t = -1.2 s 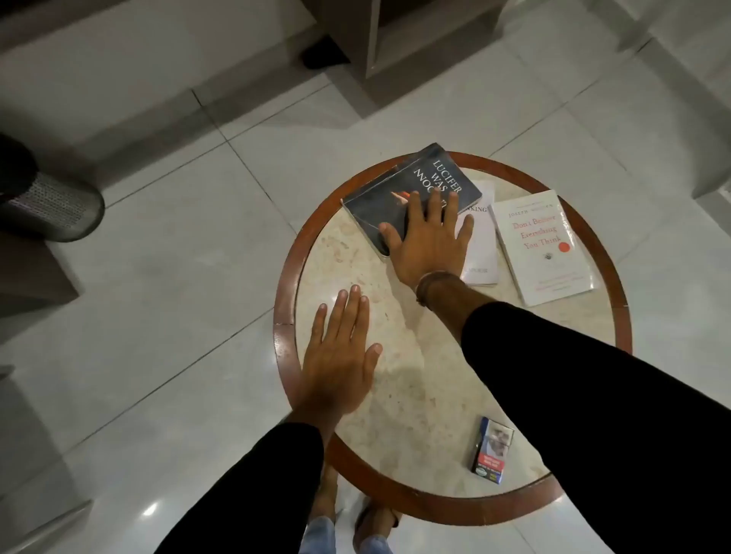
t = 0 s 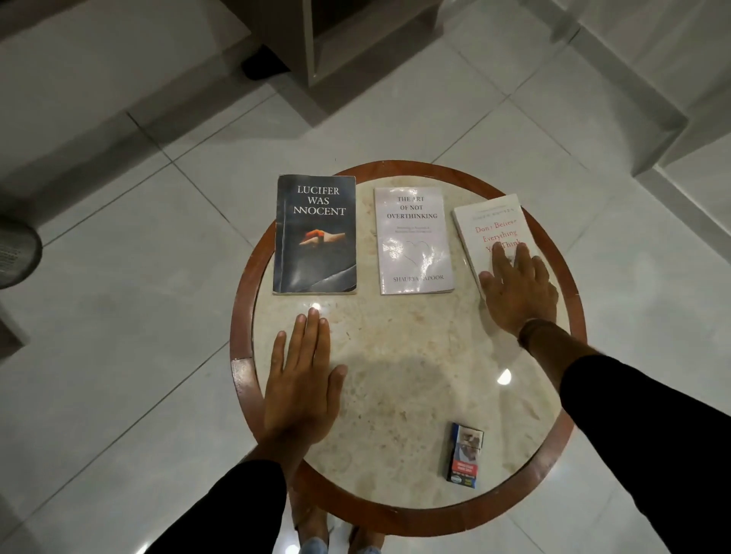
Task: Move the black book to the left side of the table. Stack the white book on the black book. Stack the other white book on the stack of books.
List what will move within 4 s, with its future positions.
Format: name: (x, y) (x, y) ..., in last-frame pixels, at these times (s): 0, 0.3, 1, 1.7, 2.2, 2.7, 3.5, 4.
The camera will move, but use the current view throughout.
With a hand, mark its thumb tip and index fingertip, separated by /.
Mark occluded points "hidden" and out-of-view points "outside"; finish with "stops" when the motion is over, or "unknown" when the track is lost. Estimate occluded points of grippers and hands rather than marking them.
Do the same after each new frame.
pale book "The Art of Not Overthinking": (413, 240) (413, 240) (412, 237) (314, 231) (315, 233) (315, 233) hidden hidden
white book "Don't Believe Everything You Think": (503, 246) (509, 247) (507, 247) (507, 247) (507, 248) (480, 255) (313, 232) (315, 231)
left hand: (339, 360)/(320, 321) (339, 361)/(320, 320) (338, 361)/(322, 322) (337, 362)/(319, 320) (337, 362)/(319, 320) (336, 362)/(318, 320) (338, 361)/(319, 321) (280, 219)/(245, 208)
right hand: (483, 276)/(502, 252) (461, 255)/(485, 243) (425, 264)/(439, 261) (338, 251)/(356, 251) (511, 270)/(540, 259) (494, 280)/(496, 278) (342, 251)/(362, 250) (330, 231)/(358, 227)

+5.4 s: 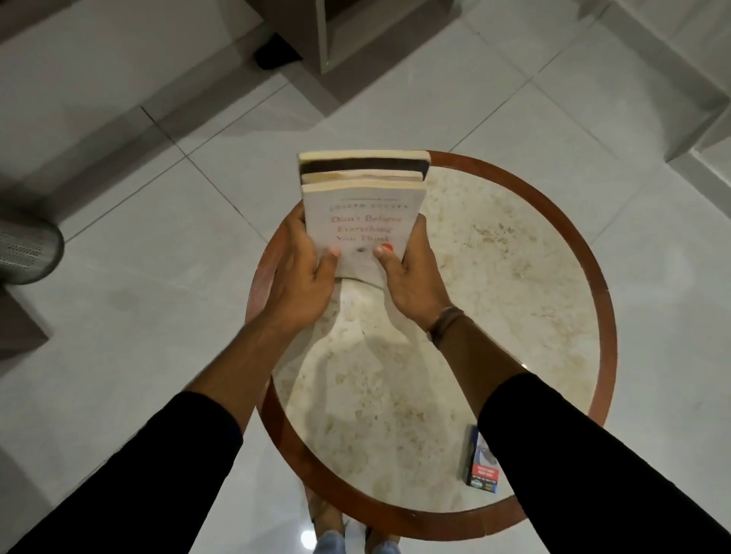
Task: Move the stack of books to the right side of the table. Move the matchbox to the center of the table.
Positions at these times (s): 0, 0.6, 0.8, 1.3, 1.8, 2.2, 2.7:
white book "Don't Believe Everything You Think": (362, 232) (553, 316) stops
small blue and red matchbox: (483, 461) (483, 461) (483, 461) (483, 461) (486, 457) (416, 381) (359, 267)
left hand: (337, 244)/(308, 206) (531, 319)/(509, 293) (534, 323)/(511, 296) (450, 345)/(424, 306) (325, 357)/(310, 312) (326, 356)/(310, 313) (331, 355)/(313, 311)
right hand: (380, 245)/(393, 214) (569, 332)/(570, 321) (566, 334)/(574, 334) (578, 391)/(598, 400) (452, 462)/(497, 453) (390, 389)/(417, 371) (336, 274)/(365, 258)

